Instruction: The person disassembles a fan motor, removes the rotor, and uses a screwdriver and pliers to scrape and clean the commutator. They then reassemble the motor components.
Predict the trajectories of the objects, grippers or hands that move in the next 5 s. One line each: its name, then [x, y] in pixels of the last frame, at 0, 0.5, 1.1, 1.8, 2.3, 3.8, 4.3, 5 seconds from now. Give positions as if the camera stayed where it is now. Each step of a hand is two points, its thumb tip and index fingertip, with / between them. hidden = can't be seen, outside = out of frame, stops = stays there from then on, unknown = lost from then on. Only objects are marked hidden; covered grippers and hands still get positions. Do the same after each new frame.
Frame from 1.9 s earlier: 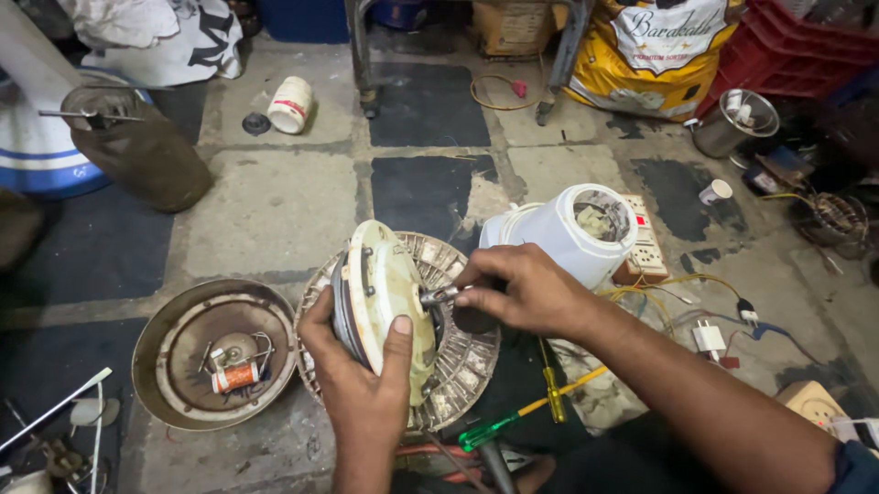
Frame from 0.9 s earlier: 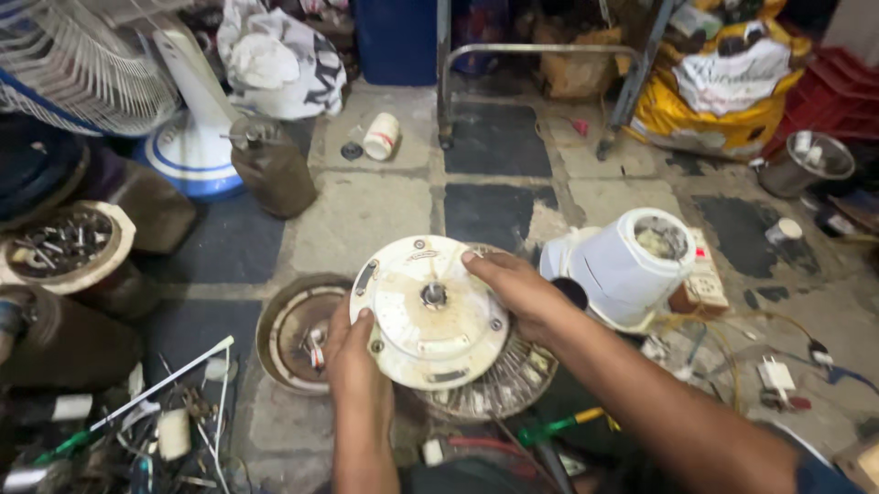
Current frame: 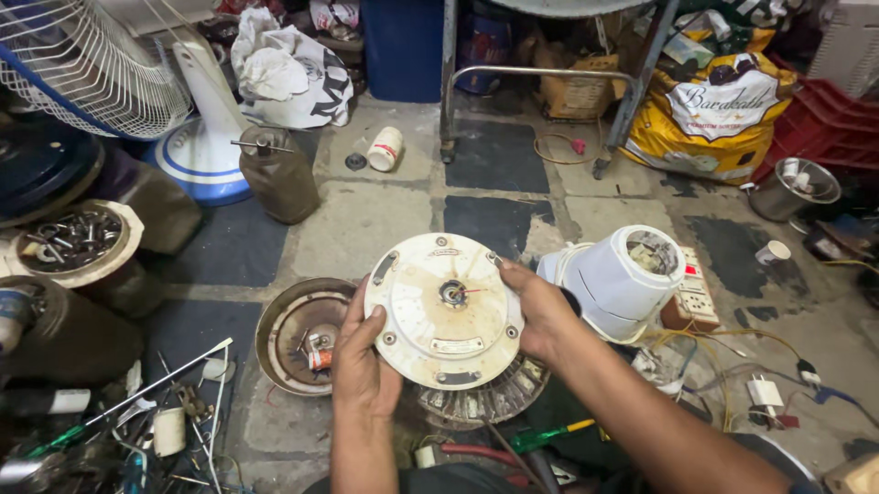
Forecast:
cream ceiling fan motor with rotor: [444, 310] [444, 303] [435, 308] [435, 303] [427, 298] [457, 303] [438, 300] [438, 322]
left hand: [377, 312]/[378, 278] [457, 339]/[422, 300] unknown
right hand: [503, 265]/[482, 263] [499, 258]/[476, 261] [496, 264]/[475, 260] [490, 261]/[459, 269] [476, 275]/[449, 277] [509, 283]/[501, 279] [446, 332]/[479, 221] [462, 307]/[467, 278]

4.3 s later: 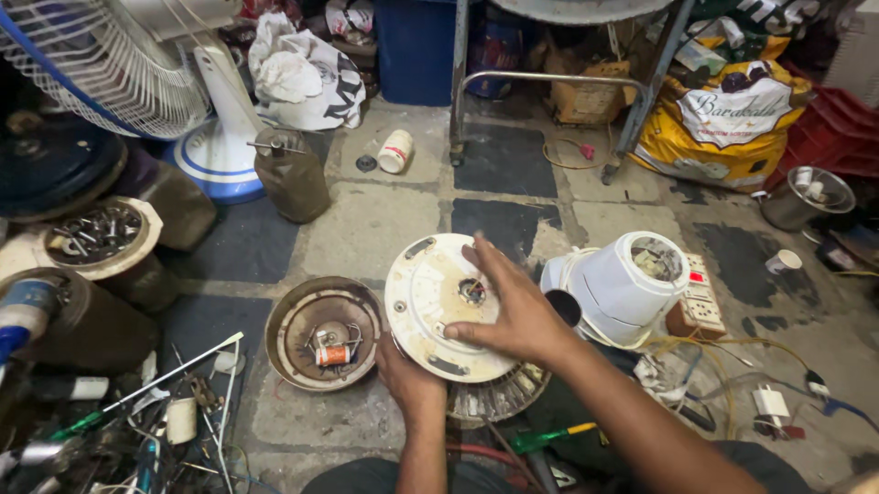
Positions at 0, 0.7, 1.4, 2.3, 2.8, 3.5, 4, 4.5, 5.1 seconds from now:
cream ceiling fan motor with rotor: [450, 306] [450, 328] [471, 329] [472, 333] [472, 341] [471, 330] stops
red-handled pliers: [486, 458] [486, 458] [486, 458] [486, 458] [612, 473] outside [573, 428] [573, 406] [571, 402]
left hand: [437, 340]/[399, 328] [444, 339]/[411, 320] [453, 341]/[427, 321] [467, 341]/[419, 306] [472, 345]/[420, 303] [475, 330]/[420, 302] [472, 327]/[418, 301] [470, 339]/[409, 305] [469, 330]/[431, 284]
right hand: [458, 337]/[493, 231] [473, 313]/[480, 285] [554, 366]/[555, 356] [557, 493]/[572, 472] [655, 479]/[660, 463] outside [573, 487]/[541, 413] [563, 444]/[542, 393] [559, 442]/[537, 401]

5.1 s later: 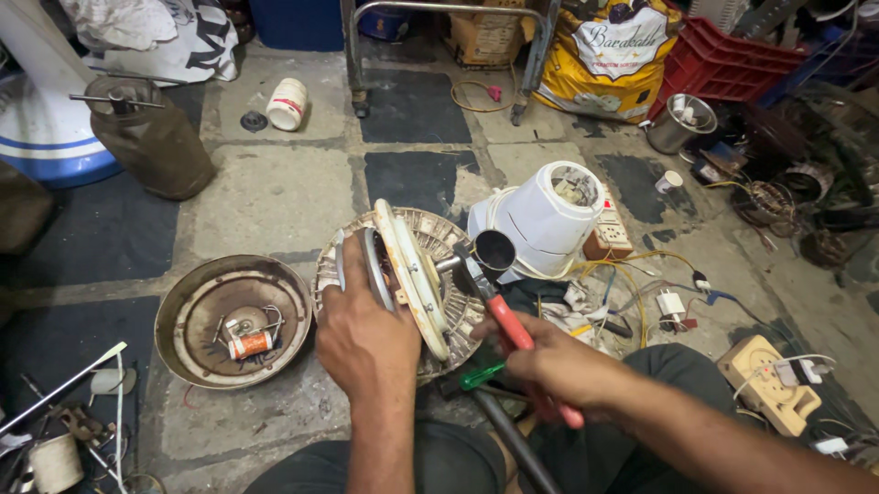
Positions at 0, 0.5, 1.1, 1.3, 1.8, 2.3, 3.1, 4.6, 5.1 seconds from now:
red-handled pliers: [511, 329] [482, 305] [508, 323] [500, 325] [498, 334] [517, 343] [514, 343] [494, 339] [489, 336]
left hand: [398, 278]/[346, 234] [394, 273]/[343, 227] [403, 288]/[349, 240] [399, 280]/[345, 233] [399, 292]/[352, 246] [414, 295]/[367, 247] [400, 308]/[353, 257] [403, 304]/[355, 234] [405, 298]/[351, 249]
right hand: [506, 370]/[478, 336] [493, 361]/[474, 327] [503, 354]/[481, 345] [502, 366]/[484, 347] [502, 377]/[474, 349] [516, 372]/[492, 359] [538, 388]/[477, 346] [507, 393]/[476, 354] [503, 368]/[479, 358]

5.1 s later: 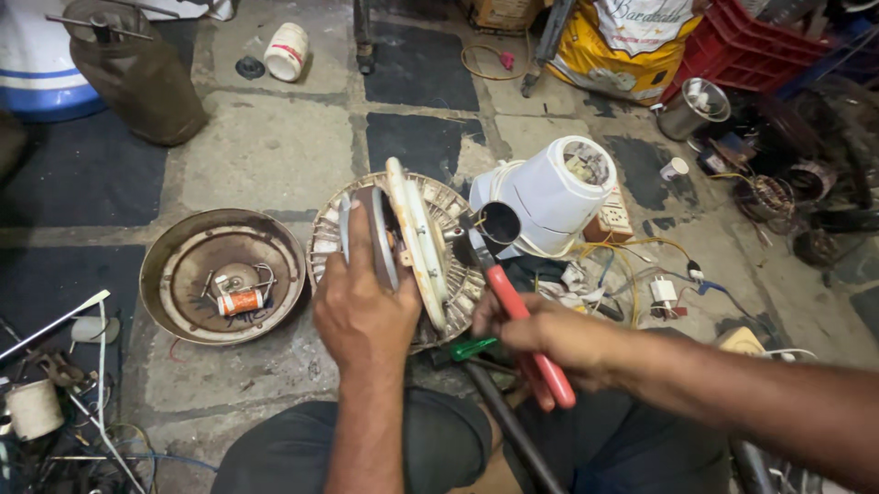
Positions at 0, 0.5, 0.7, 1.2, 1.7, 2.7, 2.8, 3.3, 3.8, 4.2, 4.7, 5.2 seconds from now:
cream ceiling fan motor with rotor: [404, 246] [419, 243] [407, 238] [410, 238] [405, 228] [404, 231] [403, 228] [405, 231] [403, 231] [403, 229] [407, 226] [406, 219]
red-handled pliers: [508, 306] [508, 315] [513, 298] [497, 308] [516, 278] [515, 282] [512, 287] [547, 347] [509, 294] [511, 297] [517, 283] [494, 293]
left hand: [407, 261]/[356, 203] [407, 258]/[368, 203] [405, 260]/[361, 213] [405, 259]/[361, 209] [409, 257]/[361, 214] [401, 254]/[358, 206] [401, 252]/[358, 203] [403, 253]/[358, 204] [404, 256]/[360, 205] [405, 250]/[361, 204] [406, 249]/[364, 199] [406, 242]/[366, 198]
right hand: [505, 340]/[479, 328] [502, 359]/[480, 311] [511, 338]/[478, 319] [492, 356]/[474, 327] [511, 295]/[481, 296] [509, 305]/[485, 302] [510, 327]/[489, 317] [551, 388]/[509, 335] [511, 326]/[477, 292] [501, 335]/[497, 324] [505, 310]/[508, 323] [490, 350]/[479, 281]

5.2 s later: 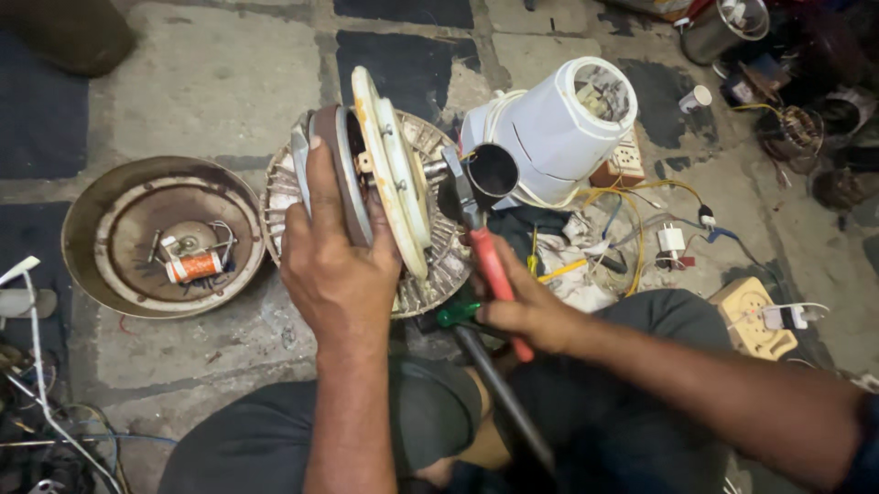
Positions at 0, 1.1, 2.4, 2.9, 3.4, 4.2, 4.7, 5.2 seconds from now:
red-handled pliers: [485, 254] [515, 243] [508, 250] [499, 261] [509, 250] [511, 262] [509, 269] [496, 266]
left hand: [375, 200]/[317, 146] [386, 203]/[283, 155] [383, 197]/[309, 192] [388, 209]/[307, 190] [392, 215]/[300, 191] [394, 223]/[302, 189] [386, 216]/[296, 182] [398, 228]/[302, 185]
right hand: [480, 320]/[468, 240] [508, 287]/[499, 282] [505, 289]/[507, 298] [494, 317]/[480, 246] [512, 312]/[488, 261] [498, 311]/[495, 282] [498, 318]/[480, 268] [492, 320]/[481, 242]

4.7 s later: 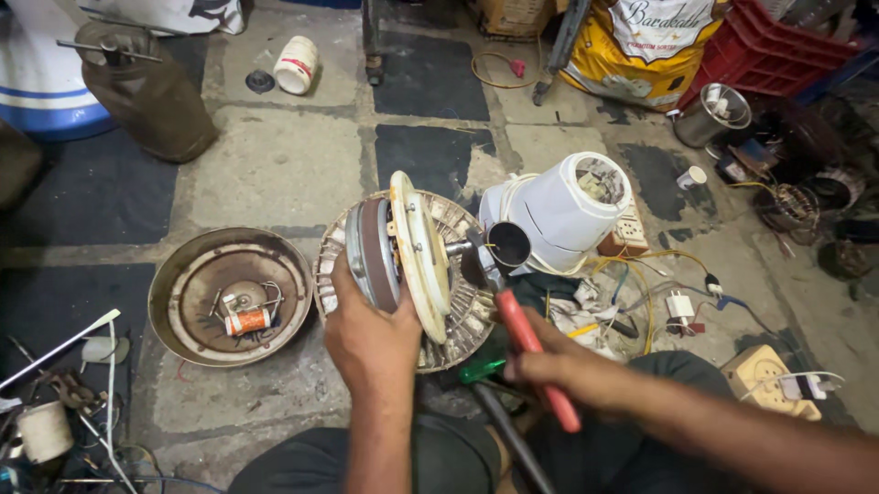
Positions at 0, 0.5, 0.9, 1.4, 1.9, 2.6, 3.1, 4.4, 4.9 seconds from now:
cream ceiling fan motor with rotor: [404, 255] [407, 253] [403, 254] [410, 254] [414, 246] [420, 246] [417, 244] [430, 243] [434, 237]
red-handled pliers: [519, 325] [509, 323] [524, 298] [512, 326] [505, 471] [491, 395] stops
green-handled screwdriver with yellow shaft: [519, 355] [519, 355] [519, 355] [519, 355] [519, 355] [633, 320] [593, 316] [613, 229] [622, 223]
left hand: [416, 278]/[345, 250] [425, 288]/[349, 252] [423, 285]/[346, 253] [423, 286]/[351, 250] [426, 275]/[353, 238] [433, 271]/[363, 235] [429, 274]/[362, 238] [438, 257]/[377, 223] [442, 253]/[377, 222]
right hand: [510, 369]/[495, 325] [506, 371]/[496, 302] [522, 311]/[523, 324] [531, 383]/[513, 331] [552, 477]/[531, 453] [521, 364]/[521, 340] [530, 370]/[525, 348] [563, 244]/[545, 246] [550, 282]/[555, 252]

